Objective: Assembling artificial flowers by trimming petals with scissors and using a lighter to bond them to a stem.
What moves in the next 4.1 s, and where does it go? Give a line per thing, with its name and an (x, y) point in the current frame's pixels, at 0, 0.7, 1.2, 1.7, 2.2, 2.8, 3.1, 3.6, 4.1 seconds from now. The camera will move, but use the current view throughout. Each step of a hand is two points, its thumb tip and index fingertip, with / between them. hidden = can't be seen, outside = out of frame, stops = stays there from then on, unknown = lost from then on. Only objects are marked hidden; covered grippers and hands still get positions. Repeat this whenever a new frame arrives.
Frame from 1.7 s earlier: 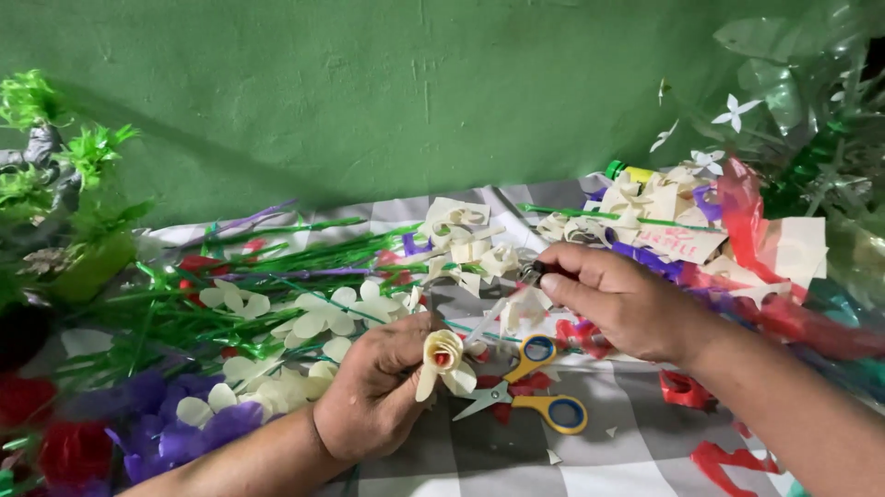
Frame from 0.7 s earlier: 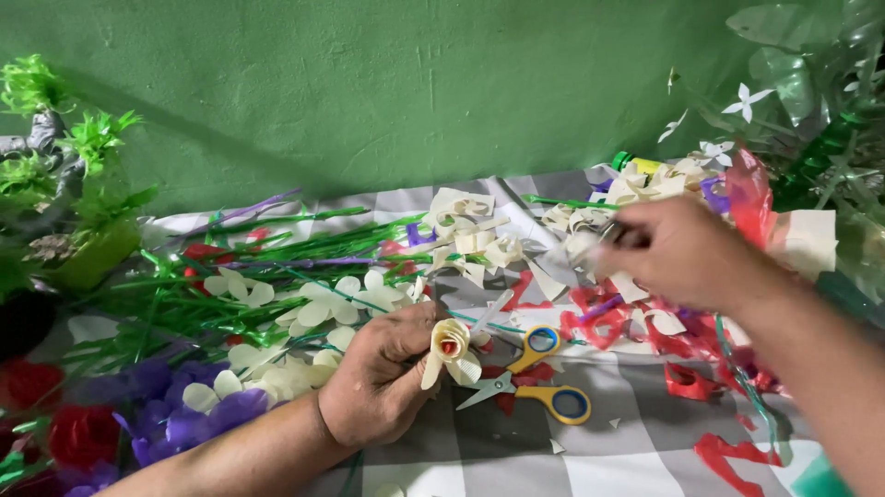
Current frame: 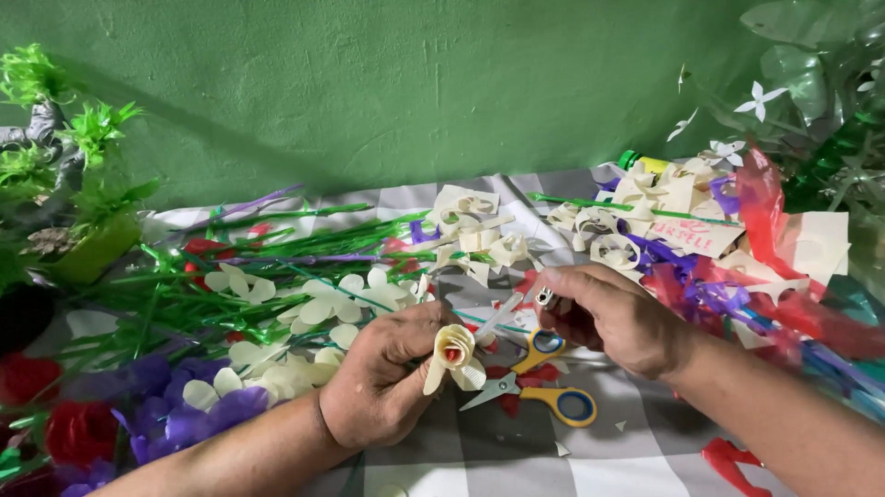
cream artificial rose on a stem: (454, 351) (456, 354) (456, 352) (454, 351) (455, 351) (454, 348) (452, 345) (452, 333) (454, 309)
red lighter: (564, 306) (551, 313) (551, 314) (550, 313) (549, 313) (566, 247) (567, 260) (560, 267) (560, 267)
translucent glue stick: (496, 318) (500, 320) (500, 320) (499, 319) (500, 319) (496, 313) (491, 307) (489, 295) (535, 283)
left hand: (448, 360)/(478, 370) (452, 359)/(463, 381) (456, 357)/(466, 378) (454, 358)/(478, 373) (452, 360)/(478, 372) (451, 359)/(472, 371) (447, 355)/(461, 373) (443, 346)/(459, 370) (449, 328)/(449, 356)
right hand: (550, 272)/(542, 301) (543, 282)/(535, 322) (543, 283)/(535, 319) (544, 285)/(530, 317) (543, 285)/(533, 320) (578, 250)/(554, 262) (566, 269)/(563, 247) (487, 315)/(472, 320) (528, 307)/(517, 304)

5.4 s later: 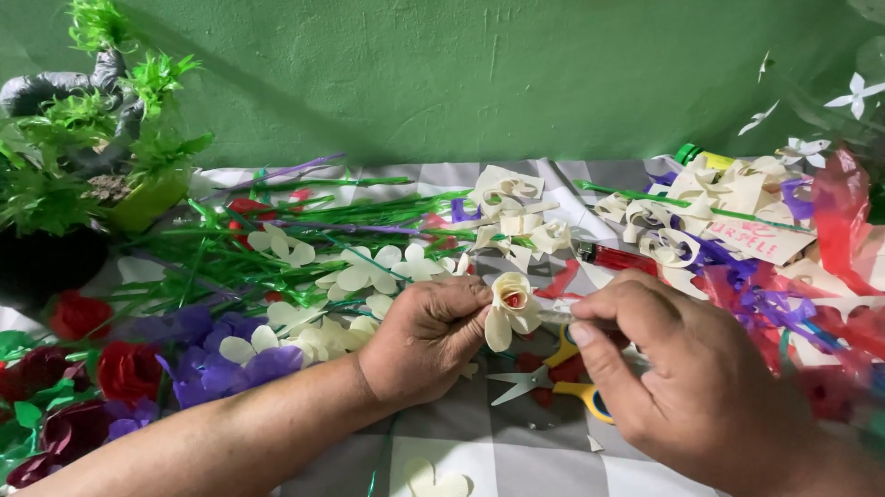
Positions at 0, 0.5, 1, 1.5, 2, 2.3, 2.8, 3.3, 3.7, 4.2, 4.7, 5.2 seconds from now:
cream artificial rose on a stem: (513, 297) (516, 306) (519, 311) (515, 307) (524, 322) (527, 327) (522, 323) (520, 326) (515, 322) (525, 345) stops
translucent glue stick: (560, 319) (551, 323) (547, 328) (575, 331) (571, 334) (563, 328) (580, 331) (581, 320) (607, 313) (591, 318) stops
left hand: (505, 313)/(521, 317) (510, 317)/(513, 337) (512, 318)/(505, 346) (508, 315)/(507, 338) (514, 326)/(522, 343) (515, 333)/(538, 329) (515, 331)/(531, 335) (518, 334)/(536, 336) (514, 328)/(530, 333) (521, 339)/(541, 339) stops
right hand: (583, 335)/(583, 316) (573, 334)/(571, 322) (568, 333)/(568, 335) (600, 337)/(607, 336) (575, 338)/(580, 330) (587, 331)/(580, 332) (592, 337)/(590, 331) (579, 326)/(573, 316) (572, 343)/(575, 336) (558, 338)/(542, 356) (557, 340)/(550, 361) (534, 357)/(521, 344)

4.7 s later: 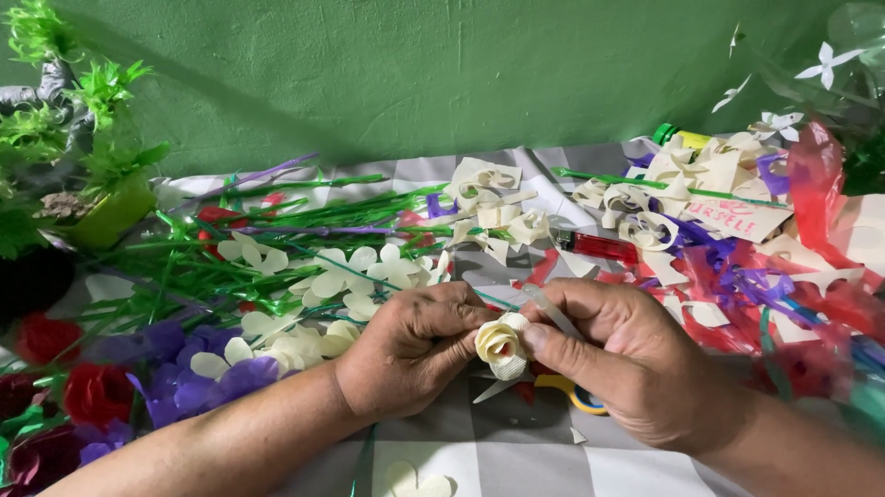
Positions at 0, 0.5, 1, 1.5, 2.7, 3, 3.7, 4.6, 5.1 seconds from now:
cream artificial rose on a stem: (499, 344) (496, 341) (495, 351) (493, 350) (489, 322) (491, 322) (489, 317) (483, 323) (484, 321)
translucent glue stick: (556, 313) (562, 313) (563, 327) (564, 328) (544, 292) (539, 286) (530, 304) (543, 293) (601, 297)
left hand: (489, 339)/(513, 333) (487, 337)/(512, 336) (489, 347)/(508, 349) (486, 345)/(508, 346) (485, 324)/(493, 339) (487, 321)/(489, 342) (485, 319)/(488, 338) (479, 331)/(507, 328) (479, 330)/(510, 325)
right hand: (526, 334)/(521, 356) (504, 353)/(492, 340) (499, 361)/(489, 332) (495, 367)/(492, 335) (566, 294)/(536, 308) (555, 305)/(533, 314) (555, 320)/(547, 337) (547, 287)/(522, 306) (615, 315)/(574, 323)

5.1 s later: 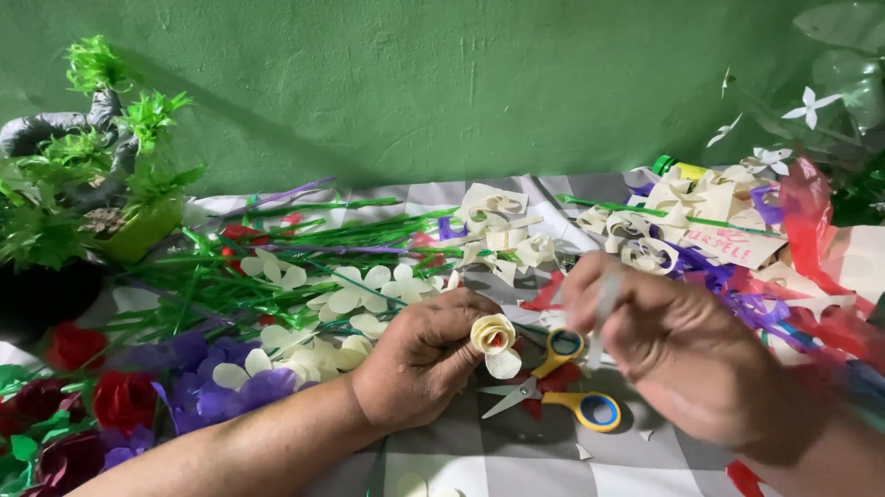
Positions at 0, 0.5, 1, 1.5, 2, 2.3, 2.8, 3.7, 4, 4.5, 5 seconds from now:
cream artificial rose on a stem: (494, 337) (495, 368) (500, 348) (500, 349) (504, 351) stops
red lighter: (602, 270) (602, 270) (602, 270) (606, 252) (594, 303) (595, 313) (586, 312) stops
translucent glue stick: (603, 315) (523, 314) (522, 303) (524, 303) (526, 311) (531, 314) stops
left hand: (490, 344)/(518, 341) (496, 368)/(525, 367) (499, 356)/(509, 365) (496, 353)/(520, 353) (496, 353)/(523, 354) (497, 354)/(518, 361) stops
right hand: (616, 331)/(578, 338) (511, 335)/(499, 342) (651, 247)/(643, 251) (624, 253)/(618, 262) (581, 274)/(563, 320) (586, 280)/(587, 329) (565, 286)/(569, 322) (574, 289)/(571, 332) (576, 285)/(576, 326) (579, 287)/(588, 328) (578, 285)/(596, 324)

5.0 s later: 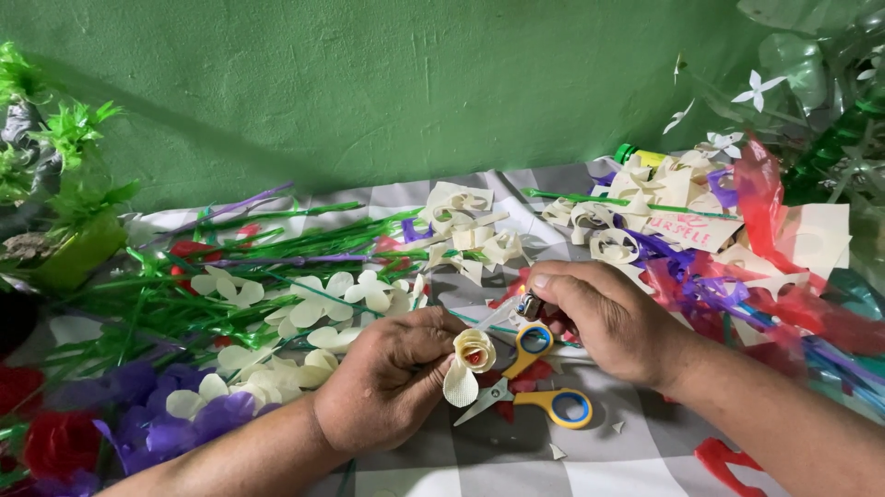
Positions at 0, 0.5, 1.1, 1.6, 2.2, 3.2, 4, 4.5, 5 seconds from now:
cream artificial rose on a stem: (473, 353) (466, 351) (467, 348) (468, 327) (469, 312) (474, 314) (473, 313) (481, 326) (484, 330)
red lighter: (546, 312) (575, 248) (553, 254) stops
translucent glue stick: (496, 315) (490, 313) (498, 304) (543, 303) (545, 341) (511, 341) (528, 350) (509, 352) (503, 359)
left hand: (459, 360)/(487, 365) (454, 360)/(485, 362) (453, 358)/(479, 359) (449, 333)/(435, 358) (453, 319)/(476, 293) (459, 325)/(475, 297) (453, 322)/(471, 292) (457, 329)/(471, 293) (454, 330)/(473, 296)
right hand: (542, 281)/(561, 318) (577, 252)/(564, 237) (491, 329)/(467, 307) (540, 321)/(521, 317) (522, 348)/(516, 336) (499, 338)/(510, 343) (524, 349)/(520, 341) (497, 349)/(508, 358) (491, 354)/(520, 372)

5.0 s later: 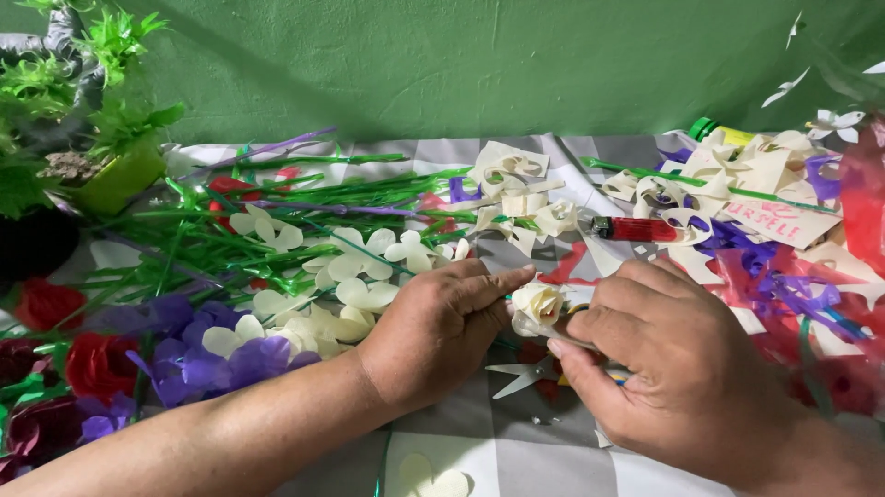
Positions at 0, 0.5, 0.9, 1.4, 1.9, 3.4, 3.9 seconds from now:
cream artificial rose on a stem: (538, 305) (528, 290) (526, 292) (525, 303) (531, 312) (537, 299) (541, 308)
translucent glue stick: (567, 340) (610, 354) (584, 324) (590, 306) (592, 313) (600, 305) (590, 306)
left hand: (504, 302)/(529, 268) (514, 298)/(528, 274) (516, 301)/(534, 274) (511, 304)/(529, 272) (508, 304)/(530, 276) (519, 309)/(528, 309) (519, 319)/(527, 320)
right hand: (554, 333)/(585, 356) (600, 357)/(586, 358) (532, 343)/(536, 335) (529, 325)/(527, 325) (521, 337)/(518, 303) (529, 324)/(561, 334) (536, 320)/(546, 317)

